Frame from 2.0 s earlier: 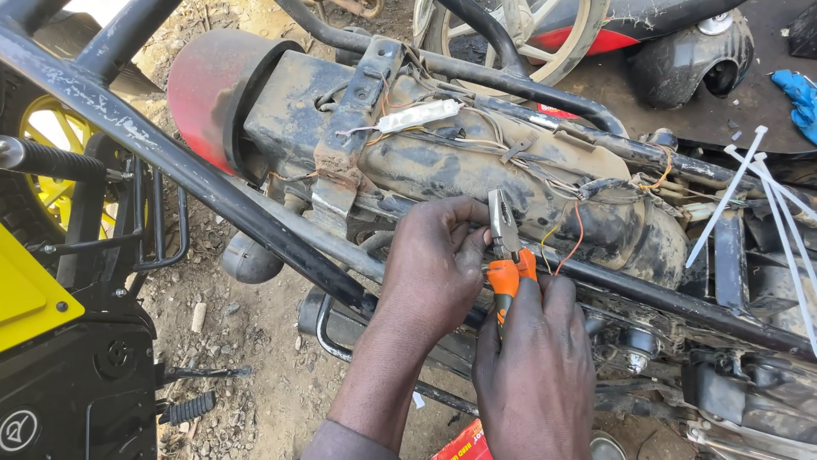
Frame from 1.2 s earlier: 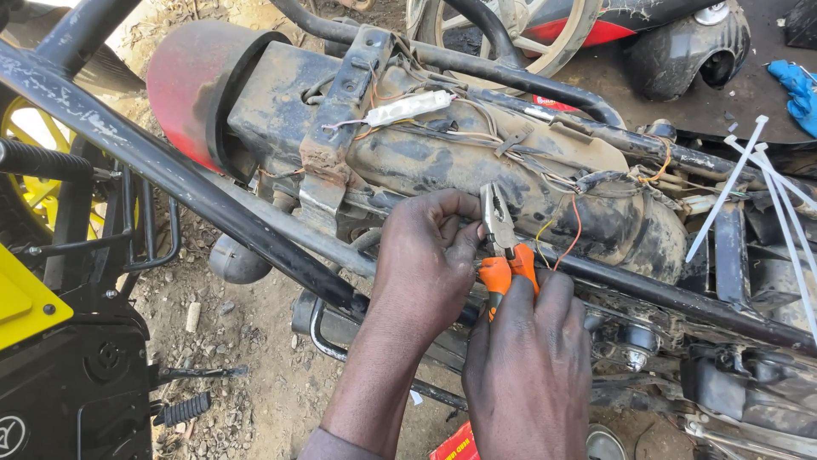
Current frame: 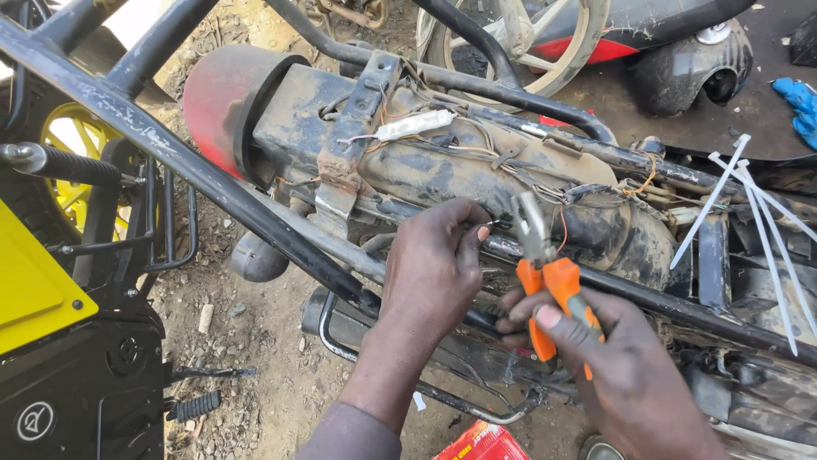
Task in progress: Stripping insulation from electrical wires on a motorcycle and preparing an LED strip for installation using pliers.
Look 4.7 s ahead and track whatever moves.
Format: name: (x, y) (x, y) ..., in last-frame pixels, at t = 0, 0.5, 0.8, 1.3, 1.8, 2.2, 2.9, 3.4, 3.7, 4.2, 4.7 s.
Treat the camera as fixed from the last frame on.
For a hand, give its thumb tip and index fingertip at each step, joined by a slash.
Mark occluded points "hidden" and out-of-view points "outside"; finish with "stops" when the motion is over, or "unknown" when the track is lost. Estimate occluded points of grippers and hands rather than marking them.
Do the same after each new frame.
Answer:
orange-handled pliers: (546, 271) (533, 367) (466, 409) (387, 406) (405, 354) (414, 348) (419, 362) (418, 363) (424, 358) (400, 364) (318, 380)
blue LED module strip: hidden hidden (364, 374) (364, 374) (364, 374) (364, 374) (364, 374) (365, 336) (345, 352) (246, 366) (268, 357)
left hand: (476, 235)/(488, 237) (378, 390)/(383, 386) (382, 408)/(395, 359) (365, 391)/(374, 353) (300, 356)/(318, 342) (294, 339)/(296, 322) (290, 302)/(281, 309) (372, 355)/(367, 353) (339, 322)/(341, 330) (259, 306)/(248, 320) (282, 321)/(306, 302)
right hand: (541, 314)/(513, 305) (512, 390)/(548, 357) (446, 428)/(443, 397) (370, 409)/(370, 386) (391, 356)/(403, 353) (401, 354)/(418, 351) (408, 359)/(424, 363) (406, 354)/(420, 363) (414, 353)/(426, 356) (387, 360)/(399, 346) (303, 396)/(300, 345)

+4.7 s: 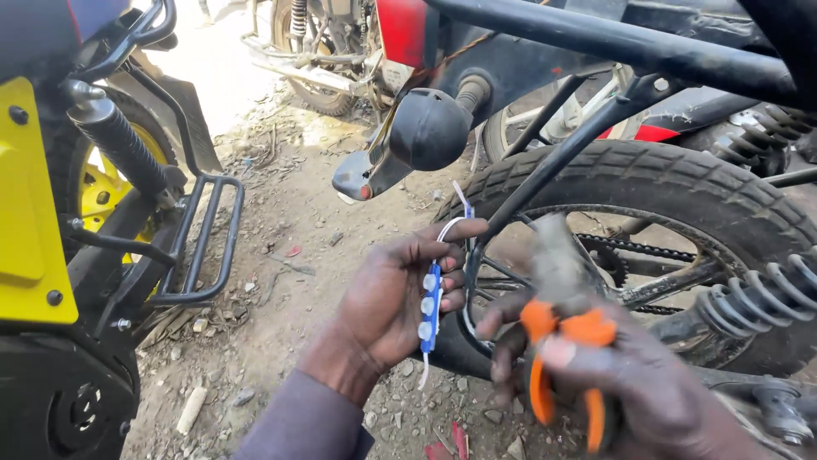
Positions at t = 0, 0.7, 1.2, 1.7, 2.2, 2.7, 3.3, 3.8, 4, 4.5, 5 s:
orange-handled pliers: (566, 319) (533, 298) (553, 310) (554, 304) (542, 293) (529, 298) (541, 291) (536, 292) (535, 291) (532, 283) (532, 280)
blue LED module strip: (430, 304) (442, 316) (475, 356) (469, 346) (492, 336) (476, 342) (487, 348) (488, 336) (489, 335) (483, 319) (497, 319)
left hand: (448, 251)/(484, 226) (473, 274)/(469, 274) (517, 313)/(484, 302) (487, 266)/(516, 291) (490, 270)/(473, 296) (490, 279)/(474, 294) (501, 281)/(475, 298) (474, 247)/(482, 250) (491, 254)/(495, 246) (491, 268)/(491, 231) (490, 269)/(502, 261)
right hand: (549, 347)/(499, 275) (513, 322)/(550, 352) (527, 341)/(549, 367) (521, 317)/(576, 349) (513, 300)/(561, 337) (505, 317)/(538, 350) (521, 308)/(546, 352) (515, 307)/(534, 343) (514, 306)/(540, 342) (510, 299)/(531, 333) (507, 294)/(514, 324)

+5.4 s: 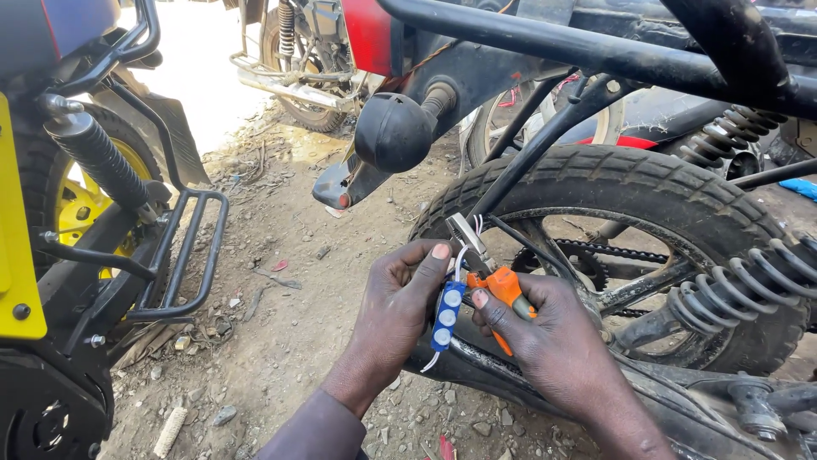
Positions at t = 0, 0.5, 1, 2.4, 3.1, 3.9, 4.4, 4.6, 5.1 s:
orange-handled pliers: (495, 280) (494, 278) (495, 277) (481, 284) (479, 284) (482, 282) (483, 287) (479, 286) (491, 289)
blue LED module strip: (447, 314) (445, 315) (445, 312) (446, 326) (441, 326) (439, 322) (440, 331) (445, 336) (445, 335)
left hand: (448, 247)/(465, 274) (462, 259)/(466, 261) (460, 258)/(468, 264) (450, 255)/(447, 292) (447, 256)/(432, 292) (448, 261)/(448, 286) (448, 270)/(454, 260) (447, 272)/(450, 268) (448, 292)/(469, 282)
right hand: (474, 294)/(489, 329) (474, 294)/(482, 327) (474, 293)/(481, 326) (469, 305)/(469, 325) (465, 305)/(472, 327) (467, 298)/(472, 324) (461, 304)/(491, 333) (458, 307)/(486, 342) (473, 310)/(495, 337)

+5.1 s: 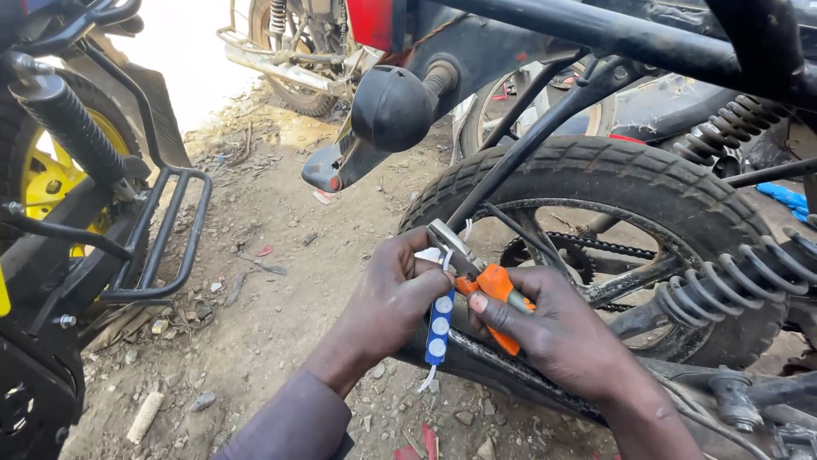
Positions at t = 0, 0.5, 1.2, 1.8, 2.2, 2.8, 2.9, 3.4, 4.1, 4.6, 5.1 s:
orange-handled pliers: (486, 279) (487, 279) (490, 275) (491, 274) (498, 276) (493, 270) (493, 270) (488, 272) (478, 289) (498, 297) (481, 303)
blue LED module strip: (439, 325) (443, 323) (444, 318) (443, 317) (455, 310) (454, 310) (452, 310) (431, 310) (388, 302) (385, 311) (401, 303)
left hand: (444, 281)/(465, 271) (445, 282)/(466, 267) (453, 273)/(471, 260) (453, 272)/(472, 258) (468, 260)/(476, 259) (456, 262)/(462, 264) (438, 250)/(452, 264) (453, 260)/(444, 267) (385, 245)/(391, 260) (373, 250)/(383, 263) (390, 244)/(401, 252)
right hand: (468, 300)/(490, 327) (468, 297)/(490, 328) (472, 292)/(487, 324) (472, 292)/(487, 322) (487, 292)/(488, 328) (482, 288)/(479, 321) (482, 290)/(479, 322) (472, 290)/(481, 325) (465, 317)/(467, 341) (490, 323)/(486, 350) (486, 326)/(493, 364)

